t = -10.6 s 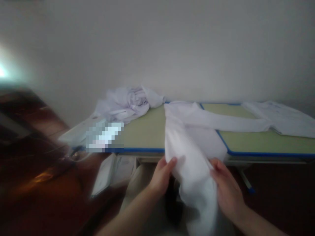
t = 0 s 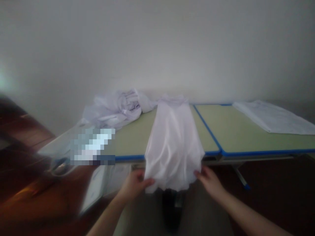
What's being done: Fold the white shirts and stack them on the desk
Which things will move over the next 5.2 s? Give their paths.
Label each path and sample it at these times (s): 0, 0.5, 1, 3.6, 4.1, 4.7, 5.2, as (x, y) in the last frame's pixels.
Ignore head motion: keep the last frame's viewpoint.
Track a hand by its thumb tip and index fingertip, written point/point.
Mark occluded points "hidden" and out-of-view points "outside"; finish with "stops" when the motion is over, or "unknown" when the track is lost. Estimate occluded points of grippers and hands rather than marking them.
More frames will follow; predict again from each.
white shirt: (174, 144) (174, 142) (174, 142) (179, 126) (174, 125) (172, 124) (177, 125)
left hand: (155, 180)/(153, 180) (164, 184)/(165, 176) (163, 180)/(158, 162) (163, 111)/(169, 114) (163, 113)/(165, 117) (156, 114)/(154, 121) (161, 132)/(157, 135)
right hand: (194, 170)/(193, 170) (184, 186)/(187, 175) (190, 177)/(196, 164) (201, 104)/(190, 110) (187, 114)/(183, 116) (189, 115)/(194, 112) (201, 140)/(201, 132)

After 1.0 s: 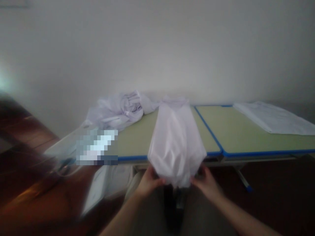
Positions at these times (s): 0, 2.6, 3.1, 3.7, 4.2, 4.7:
white shirt: (176, 143) (181, 128) (175, 126) (174, 126) (179, 127) (178, 128)
left hand: (165, 181)/(160, 163) (165, 113)/(171, 116) (164, 115)/(167, 119) (158, 116)/(156, 122) (163, 133)/(159, 136) (166, 117)/(161, 118)
right hand: (192, 178)/(197, 165) (202, 106)/(191, 111) (188, 116)/(185, 117) (190, 116)/(195, 113) (203, 141)/(203, 133) (191, 120)/(193, 119)

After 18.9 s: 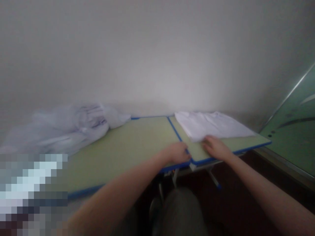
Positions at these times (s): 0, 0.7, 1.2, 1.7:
left hand: (192, 157)/(188, 152) (106, 130)/(109, 134) (116, 131)/(116, 137) (104, 129)/(109, 134)
right hand: (203, 145)/(202, 140) (133, 128)/(133, 130) (136, 129)/(138, 131) (136, 129)/(138, 130)

